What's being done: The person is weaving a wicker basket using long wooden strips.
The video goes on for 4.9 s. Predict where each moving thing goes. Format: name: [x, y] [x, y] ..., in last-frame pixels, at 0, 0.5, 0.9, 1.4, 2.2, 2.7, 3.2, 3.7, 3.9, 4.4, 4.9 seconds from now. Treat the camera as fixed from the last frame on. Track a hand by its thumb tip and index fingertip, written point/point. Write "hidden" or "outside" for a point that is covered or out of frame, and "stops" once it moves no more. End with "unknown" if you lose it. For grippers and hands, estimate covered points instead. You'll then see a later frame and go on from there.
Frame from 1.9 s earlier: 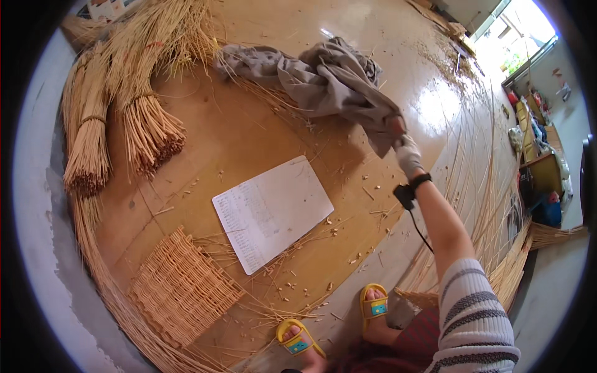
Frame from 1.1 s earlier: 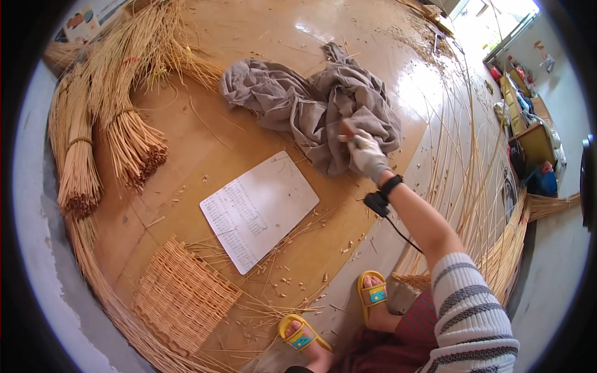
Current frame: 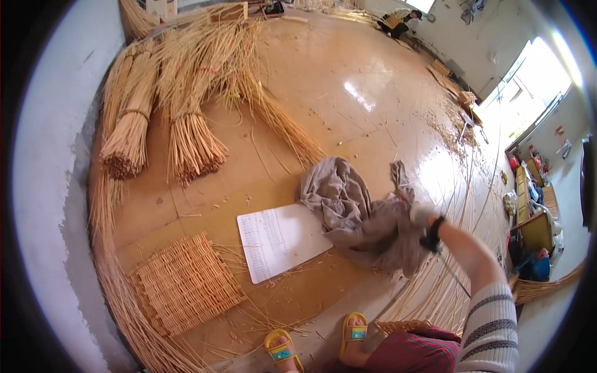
gray cloth: [364, 216] [294, 34] [270, 87] stops
wooden-handled awl: [403, 197] [366, 72] [408, 332] [497, 364] [445, 359] [447, 333] hidden hidden hidden outside hidden
partly woven wicker panel with long stakes: [403, 326] [403, 326] [403, 326] [403, 326] [410, 326] [415, 317] [461, 369] [439, 372] [437, 368] [422, 370] [471, 356]
left hand: outside/[305, 361] outside outside outside/[386, 367] outside outside outside [211, 353]/[215, 350] [222, 360]/[227, 351] [302, 363]/[324, 356] outside
right hand: [410, 200]/[408, 195] [385, 103]/[381, 93] [414, 346]/[410, 339] [481, 371]/[481, 366] [445, 363]/[451, 356] [451, 335]/[455, 333] unknown

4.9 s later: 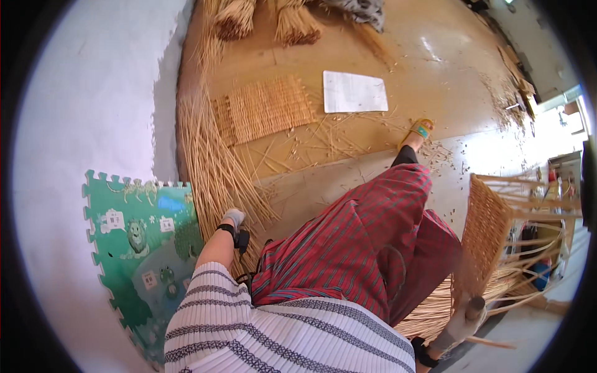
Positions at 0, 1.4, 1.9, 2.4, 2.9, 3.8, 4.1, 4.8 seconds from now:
wooden-handled awl: [474, 309] [484, 310] [487, 314] [488, 299] [486, 303] [484, 303] [485, 310] [486, 310]
partly woven wicker panel with long stakes: [483, 238] [481, 261] [482, 266] [483, 253] [482, 258] stops
green foam puzzle mat: [140, 247] [140, 247] [140, 247] [147, 224] [159, 198] [167, 191] stops
left hand: [245, 211]/[243, 212] [244, 207]/[242, 196] [235, 215]/[231, 200] [157, 192]/[154, 192] [177, 178]/[172, 177] [267, 196]/[264, 195] [258, 175]/[252, 175] [263, 188]/[258, 180]
right hand: [467, 298]/[476, 300] [475, 300]/[483, 301] [477, 302]/[486, 304] [478, 291]/[487, 290] [478, 295]/[486, 292] [474, 294]/[481, 293] [475, 301]/[485, 299] [476, 301]/[486, 300]

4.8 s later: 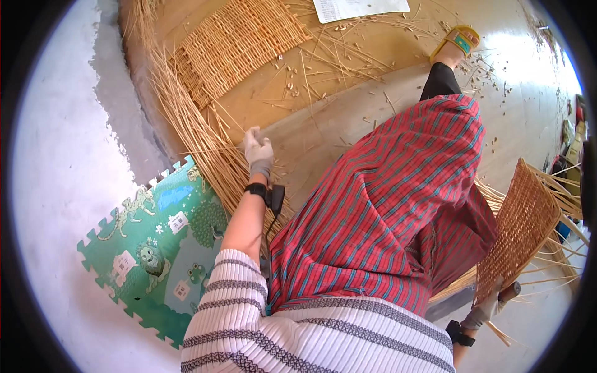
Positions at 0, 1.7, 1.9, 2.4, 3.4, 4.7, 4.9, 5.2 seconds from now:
wooden-handled awl: [508, 293] [488, 307] [486, 305] [495, 303] [495, 310] [505, 297] [503, 293] [504, 298]
partly woven wicker panel with long stakes: [518, 226] [516, 234] [515, 233] [518, 229] [541, 228] [548, 246] [552, 244] [550, 249]
white printed sheet: [359, 8] [359, 8] [359, 8] outside outside [218, 103] [190, 108] [210, 102]
left hand: [263, 139]/[255, 131] [292, 86]/[267, 83] [352, 78]/[330, 66] [325, 23]/[308, 20] [278, 28]/[277, 26] [207, 141]/[206, 135] [197, 131]/[199, 128] [190, 139]/[189, 133]
right hand: [503, 280]/[512, 279] [485, 288]/[495, 288] [482, 287]/[492, 287] [492, 279]/[499, 278] [499, 279]/[510, 284] [504, 283]/[515, 284] [501, 282]/[509, 285] [502, 284]/[508, 290]

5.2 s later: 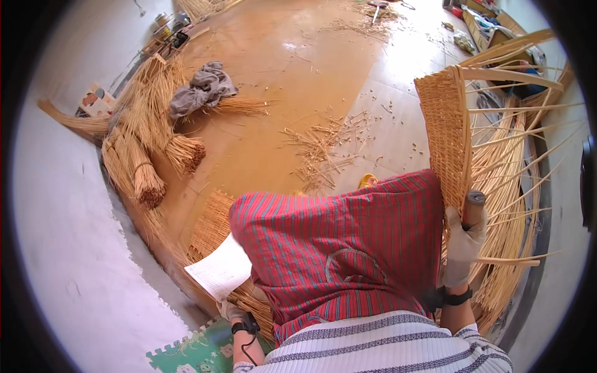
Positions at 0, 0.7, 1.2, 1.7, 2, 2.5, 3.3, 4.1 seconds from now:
wooden-handled awl: [473, 209] [468, 210] [490, 207] [473, 213] [473, 209] [464, 196] [438, 214] [362, 250]
partly woven wicker panel with long stakes: [446, 135] [449, 139] [459, 141] [455, 143] [453, 139] [435, 133] [425, 167] [410, 191]
white printed sheet: [220, 269] [218, 267] [234, 271] [237, 260] [237, 256] [233, 262] [214, 223] [257, 239]
left hand: [219, 297]/[218, 294] [214, 289]/[217, 287] [243, 295]/[245, 297] [237, 288]/[238, 287] [237, 280]/[237, 279] [239, 292]/[238, 289] [225, 265]/[220, 263] [347, 200]/[360, 193]
right hand: [452, 208]/[465, 201] [450, 212]/[460, 214] [473, 210]/[481, 206] [465, 219]/[474, 215] [471, 219]/[480, 211] [465, 209]/[475, 201] [451, 219]/[456, 204] [409, 251]/[413, 234]

